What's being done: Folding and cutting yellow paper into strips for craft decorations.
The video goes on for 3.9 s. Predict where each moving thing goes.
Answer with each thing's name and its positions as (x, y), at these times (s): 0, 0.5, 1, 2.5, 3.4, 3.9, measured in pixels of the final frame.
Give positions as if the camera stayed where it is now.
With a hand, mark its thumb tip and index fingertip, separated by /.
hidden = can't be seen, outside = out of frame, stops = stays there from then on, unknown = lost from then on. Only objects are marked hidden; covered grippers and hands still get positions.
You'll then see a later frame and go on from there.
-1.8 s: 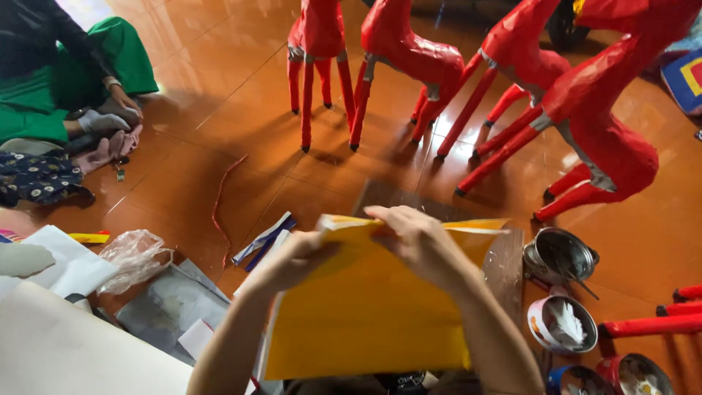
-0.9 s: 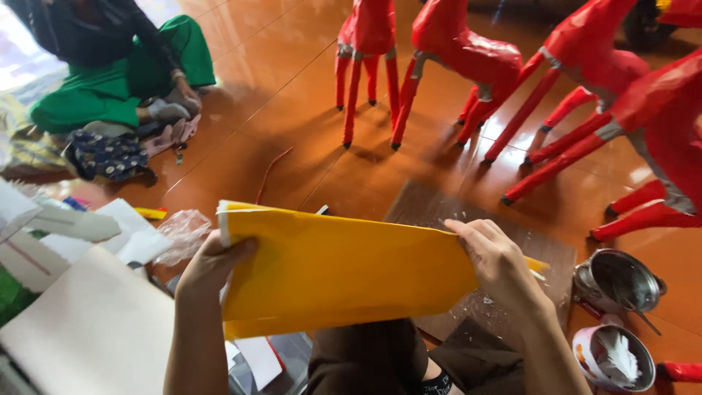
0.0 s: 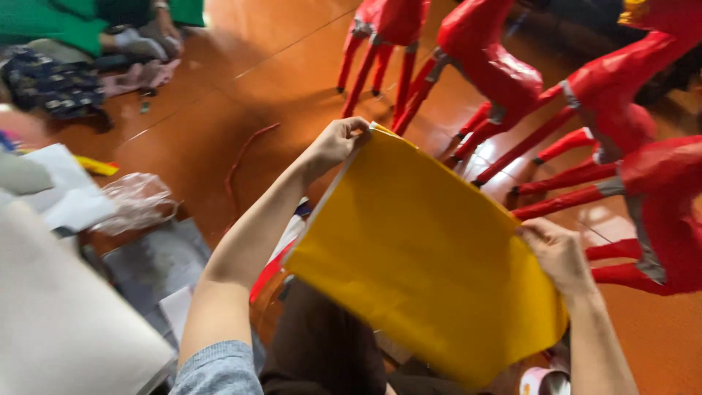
large glossy yellow paper sheet: (428, 255) (466, 251) (433, 272) (435, 265) (425, 268) (421, 277)
left hand: (373, 135)/(372, 139) (366, 221)/(367, 226) (339, 266)/(341, 255) (348, 263)/(344, 255) (330, 258)/(330, 256) (436, 260)/(446, 242)
right hand: (521, 233)/(518, 229) (476, 320)/(469, 314) (429, 339)/(425, 329) (414, 331)/(418, 332) (418, 326)/(427, 306) (411, 330)/(421, 306)

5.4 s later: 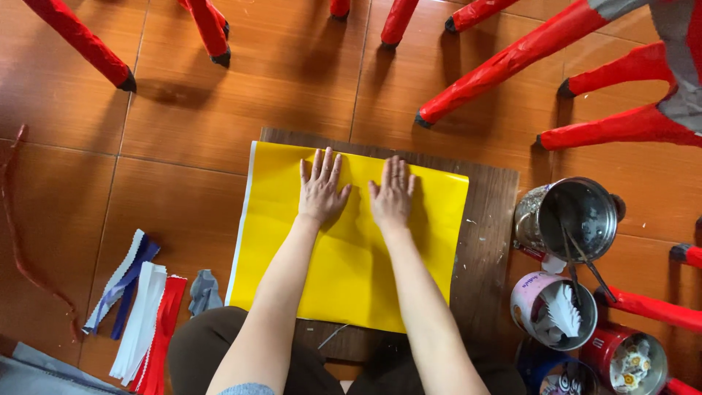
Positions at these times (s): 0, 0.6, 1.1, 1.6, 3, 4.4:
large glossy yellow paper sheet: (349, 239) (347, 236) (353, 241) (350, 246) (353, 242) outside
left hand: (349, 187)/(340, 157) (319, 174)/(301, 146) (298, 163)/(269, 139) (359, 182)/(348, 155) (345, 274)/(336, 247) outside
right hand: (370, 181)/(389, 158) (427, 185)/(449, 166) (430, 188)/(452, 169) (431, 189)/(453, 170) (437, 187)/(436, 182) outside

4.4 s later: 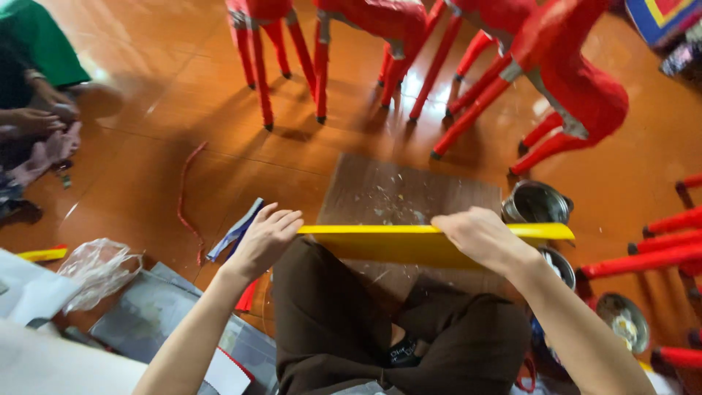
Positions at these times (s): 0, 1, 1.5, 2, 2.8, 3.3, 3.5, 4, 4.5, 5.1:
large glossy yellow paper sheet: (411, 241) (377, 289) (411, 204) (386, 233) (292, 295) (310, 276) (326, 226) (421, 149) (414, 216) (418, 212)
left hand: (296, 234)/(302, 222) (354, 291)/(354, 287) (320, 240)/(356, 231) (320, 232)/(330, 223) (220, 287)/(217, 286) (229, 247)/(228, 247) (262, 203)/(263, 203) (356, 124)/(357, 130) (359, 232)/(354, 235) (362, 220)/(357, 228)
right hand: (445, 229)/(443, 234) (461, 291)/(463, 294) unknown

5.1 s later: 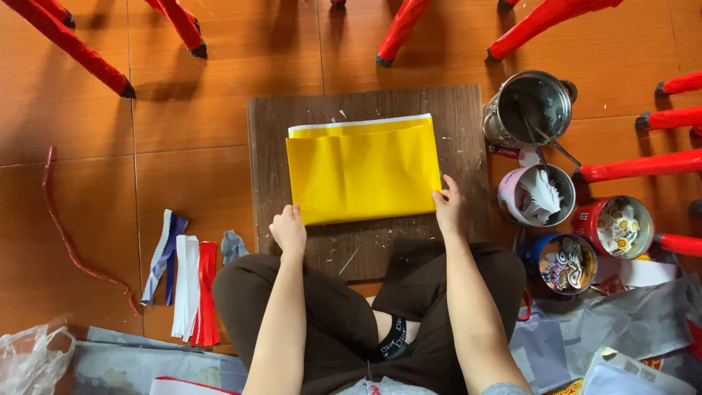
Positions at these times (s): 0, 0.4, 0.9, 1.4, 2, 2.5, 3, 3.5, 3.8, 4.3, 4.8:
left hand: (296, 204)/(295, 214) (297, 205)/(295, 217) (295, 205)/(292, 217) (291, 205)/(288, 218) (291, 204)/(288, 217) (291, 201)/(287, 215) (290, 202)/(287, 215) (293, 203)/(290, 197) (337, 213)/(334, 191) (343, 216)/(340, 193) (345, 226)/(339, 191)
right hand: (435, 192)/(444, 174) (431, 192)/(429, 176) (431, 191)/(428, 180) (429, 191)/(427, 180) (433, 193)/(427, 180) (432, 193)/(427, 180) (429, 176)/(431, 189) (428, 172)/(428, 187) (426, 171)/(426, 186) (426, 172)/(428, 186) (425, 190)/(425, 178)

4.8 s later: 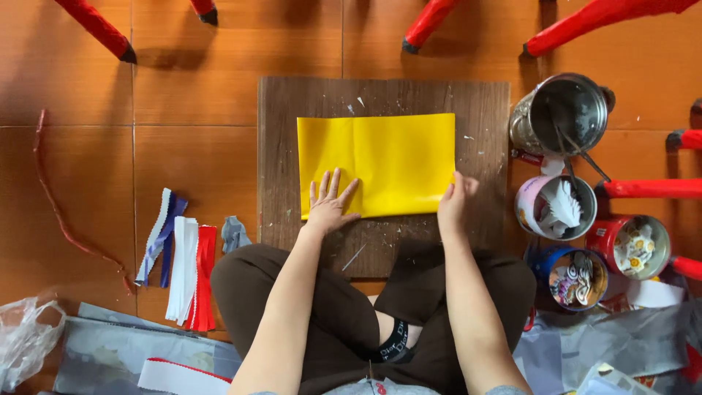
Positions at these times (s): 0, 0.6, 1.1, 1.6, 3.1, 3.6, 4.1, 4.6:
large glossy yellow paper sheet: (377, 166) (382, 165) (382, 167) (379, 167) (377, 173) (375, 164) (376, 166) (391, 174)
left hand: (360, 216)/(357, 180) (337, 223)/(354, 186) (333, 221)/(336, 187) (330, 218)/(334, 186) (320, 184)/(315, 154) (304, 219)/(307, 172) (298, 215)/(305, 165) (337, 233)/(306, 211)
right hand: (446, 187)/(448, 175) (381, 234)/(387, 214) (432, 223)/(454, 206) (328, 243)/(328, 218) (306, 237)/(304, 207) (400, 219)/(416, 204) (446, 179)/(460, 183) (429, 216)/(425, 232)

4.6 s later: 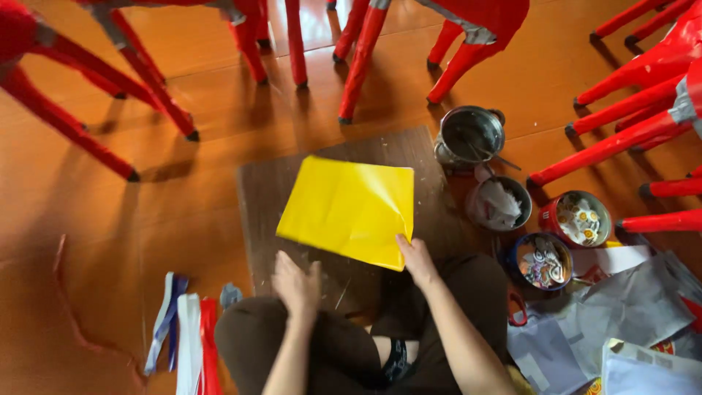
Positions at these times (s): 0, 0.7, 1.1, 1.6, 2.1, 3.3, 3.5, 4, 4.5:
large glossy yellow paper sheet: (351, 208) (330, 231) (353, 187) (346, 200) (348, 200) (344, 220) (345, 219) (351, 224) (351, 218)
left hand: (316, 267)/(285, 254) (323, 299)/(317, 279) (318, 258)/(317, 257) (315, 260)/(318, 264) (313, 267)/(317, 270) (313, 289)/(315, 291) (316, 288)/(316, 289) (315, 286)/(317, 286) (302, 262)/(310, 262)
right hand: (393, 234)/(395, 250) (400, 268)/(400, 262) (393, 243)/(394, 243) (378, 248)/(380, 234) (310, 217)/(303, 201) (340, 165)/(348, 148) (320, 184)/(317, 160) (302, 191)/(303, 170) (361, 285)/(360, 261)

